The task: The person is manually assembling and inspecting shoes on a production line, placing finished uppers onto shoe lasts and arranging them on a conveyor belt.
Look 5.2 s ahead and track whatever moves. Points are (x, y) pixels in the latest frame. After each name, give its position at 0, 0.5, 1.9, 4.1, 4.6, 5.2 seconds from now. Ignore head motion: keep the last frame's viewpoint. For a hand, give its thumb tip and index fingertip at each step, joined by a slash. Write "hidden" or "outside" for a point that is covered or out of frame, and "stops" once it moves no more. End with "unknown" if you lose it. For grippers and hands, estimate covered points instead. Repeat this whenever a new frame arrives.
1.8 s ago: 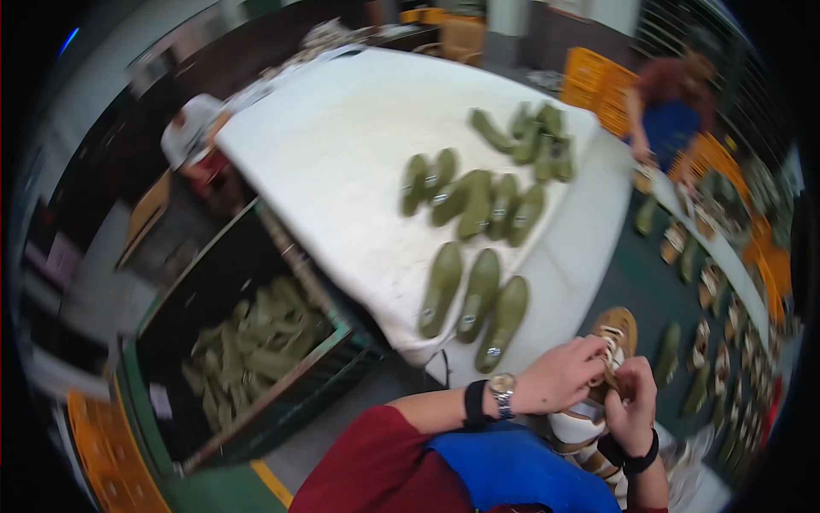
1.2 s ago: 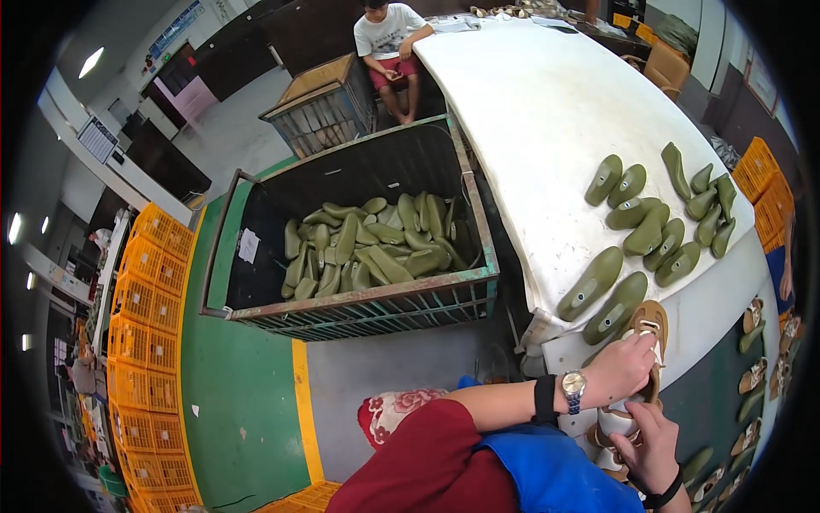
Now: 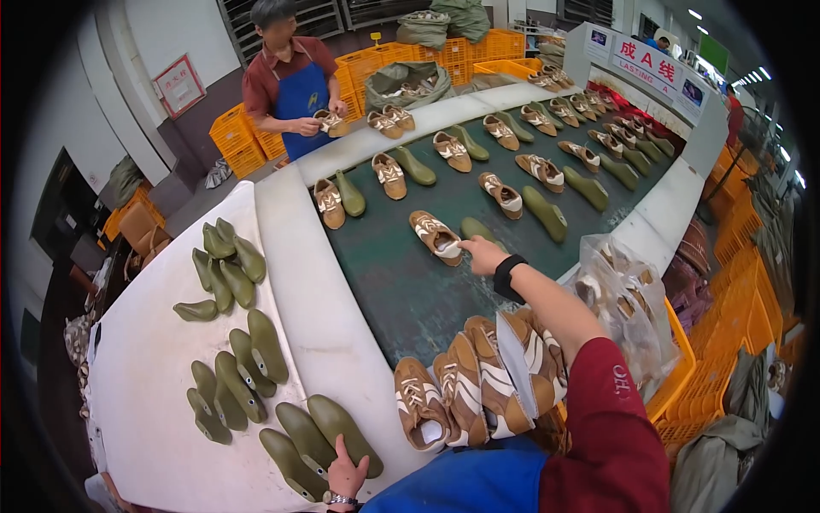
tan and white sneaker upper: (436, 237) (458, 225) stops
tan and white sneaker upper: (420, 403) (420, 403) (445, 383) (442, 385) (419, 311) (392, 279)
left hand: (366, 459)/(339, 438) (367, 449)/(349, 428) (414, 411)/(401, 399) (428, 402)/(426, 388) (345, 449)/(326, 437) (360, 446)/(333, 432)
right hand: (475, 261)/(460, 249) (520, 418)/(506, 413) (438, 423)/(438, 412) (472, 446)/(471, 425) (441, 321)/(439, 305) (380, 374)/(373, 368)

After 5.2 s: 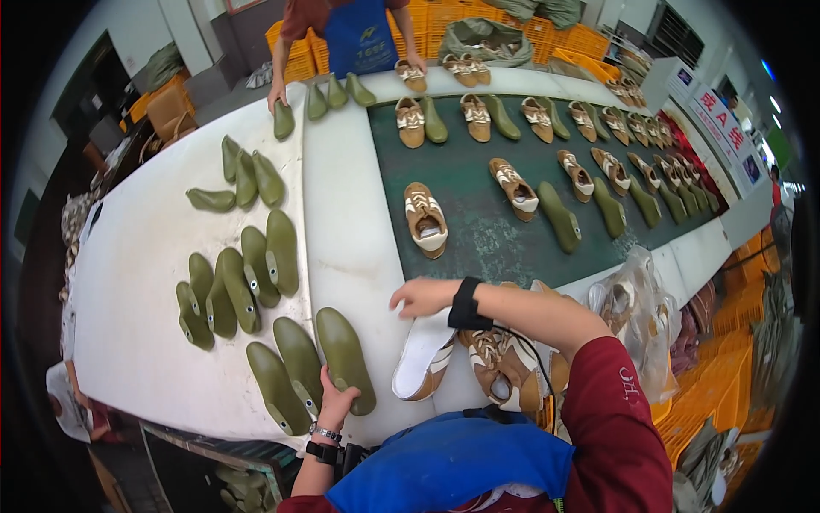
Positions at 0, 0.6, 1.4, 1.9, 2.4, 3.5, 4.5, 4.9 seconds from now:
tan and white sneaker upper: (424, 355) (424, 355) (424, 355) (424, 355) (424, 355) (429, 333) (476, 363) (487, 362)
green plastic shoe last: (345, 359) (442, 249) (493, 239) (510, 235) stops
green plastic shoe last: (300, 364) (300, 364) (300, 364) (300, 364) (303, 362) (360, 351) stops
left hand: (356, 388)/(328, 365) (412, 261)/(421, 239) (462, 250)/(459, 230) (324, 352)/(316, 321) (316, 380)/(285, 360) (414, 372)/(419, 330) (456, 388)/(457, 377) (445, 377)/(446, 364)
right hand: (405, 316)/(397, 308) (537, 376)/(515, 354) (561, 432)/(554, 429) (518, 444)/(511, 435) (512, 445)/(504, 435) (502, 419)/(508, 381) (486, 392)/(483, 379) (494, 398)/(486, 400)

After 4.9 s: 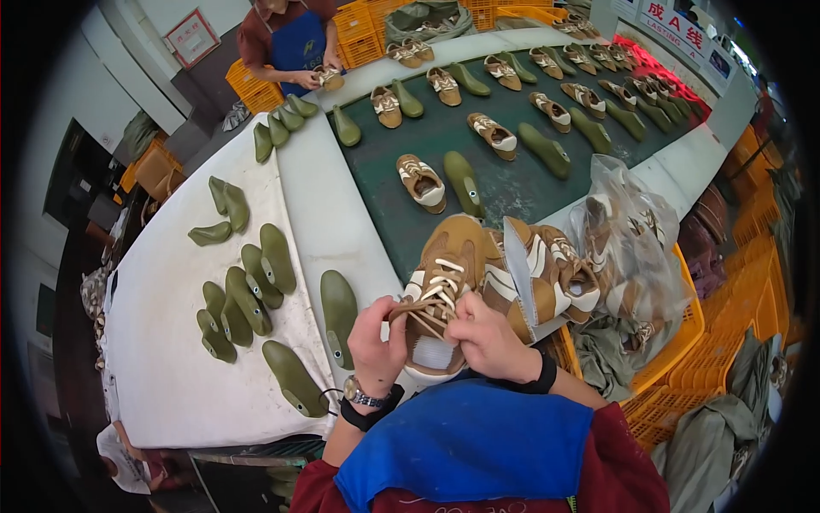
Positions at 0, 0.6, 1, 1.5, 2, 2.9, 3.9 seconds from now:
tan and white sneaker upper: (442, 295) (454, 307) (404, 290) (429, 263) (479, 262) (471, 251) (381, 249)
green plastic shoe last: (340, 318) (340, 318) (340, 318) (339, 319) (392, 236) (439, 220) (439, 220)
left hand: (403, 316)/(397, 300) (432, 350)/(445, 344) (385, 308)/(385, 284) (344, 345)/(321, 316) (404, 257)/(397, 237) (423, 303)/(423, 265) (397, 284)/(380, 278)
right hand: (463, 331)/(452, 333) (492, 298)/(505, 268) (441, 354)/(443, 326) (458, 349)/(472, 321) (493, 356)/(516, 332) (473, 336)/(494, 317) (561, 404)/(582, 388)

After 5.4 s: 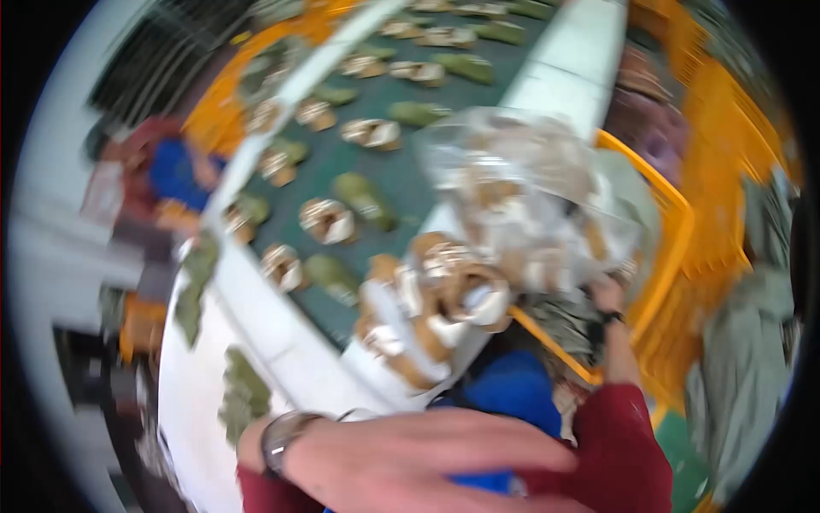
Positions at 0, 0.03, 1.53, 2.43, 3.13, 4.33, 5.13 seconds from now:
tan and white sneaker upper: (620, 274) (627, 271) hidden (272, 427) (285, 451) (288, 492) (283, 492)
left hand: (507, 509)/(573, 448) outside/(590, 466) (317, 486)/(289, 481) (296, 459)/(281, 444) (274, 462)/(287, 456) (251, 470)/(271, 467) (252, 477)/(270, 470)
right hand: (605, 284)/(605, 285) (607, 278)/(605, 280) (313, 479)/(295, 481) (297, 459)/(294, 450) (285, 464)/(286, 453) (267, 466)/(275, 461) (268, 468)/(276, 463)

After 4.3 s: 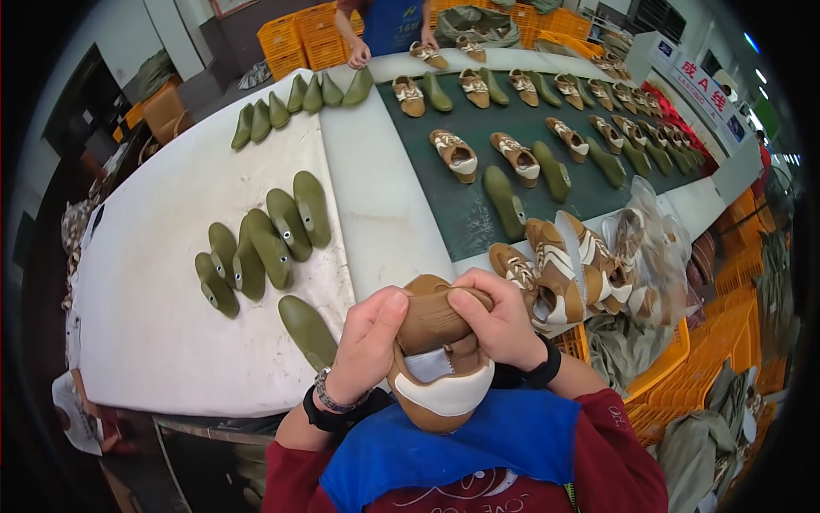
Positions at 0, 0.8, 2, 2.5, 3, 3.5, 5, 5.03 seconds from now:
tan and white sneaker upper: (436, 353) (436, 348) (568, 321) (626, 362) (631, 354) (624, 355) hidden hidden
gray-green cloth sack: (625, 349) (625, 349) (625, 349) (641, 336) (667, 366) (676, 373) (641, 344) (641, 344)
left hand: (397, 294)/(421, 306) (401, 303)/(424, 309) (526, 399)/(545, 346) (603, 399)/(613, 366) (623, 373)/(624, 356) (624, 362)/(621, 353) (338, 346)/(324, 322) (330, 347)/(315, 324)
right hand: (450, 297)/(447, 299) (452, 299)/(449, 302) (578, 307)/(582, 300) (606, 366)/(620, 360) (691, 416)/(689, 411) (690, 432)/(689, 426) (577, 378)/(581, 373) (572, 378)/(575, 373)

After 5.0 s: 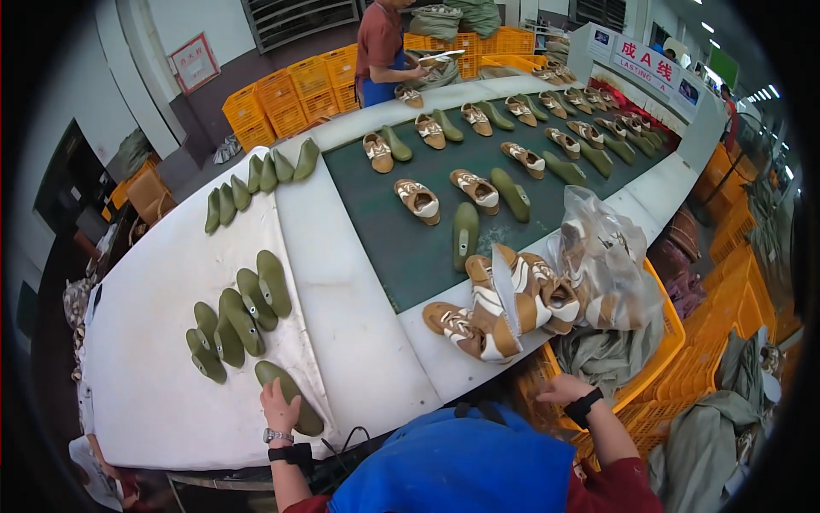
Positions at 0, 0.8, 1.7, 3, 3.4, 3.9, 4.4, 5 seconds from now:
green plastic shoe last: (465, 236) (465, 236) (471, 238) (477, 222) stops
green plastic shoe last: (288, 398) (287, 394) (293, 372) (315, 357) (360, 316) (360, 332) (363, 334) hidden
left hand: (301, 401)/(286, 382) (304, 405)/(293, 388) (297, 405)/(287, 393) (323, 378)/(315, 363) (354, 332)/(348, 317) (350, 345)/(344, 329) (350, 343)/(346, 329) unknown
right hand: (540, 400)/(545, 394) (438, 345)/(435, 335) (457, 261)/(461, 253) (541, 452)/(539, 451) (517, 460)/(523, 449) stops

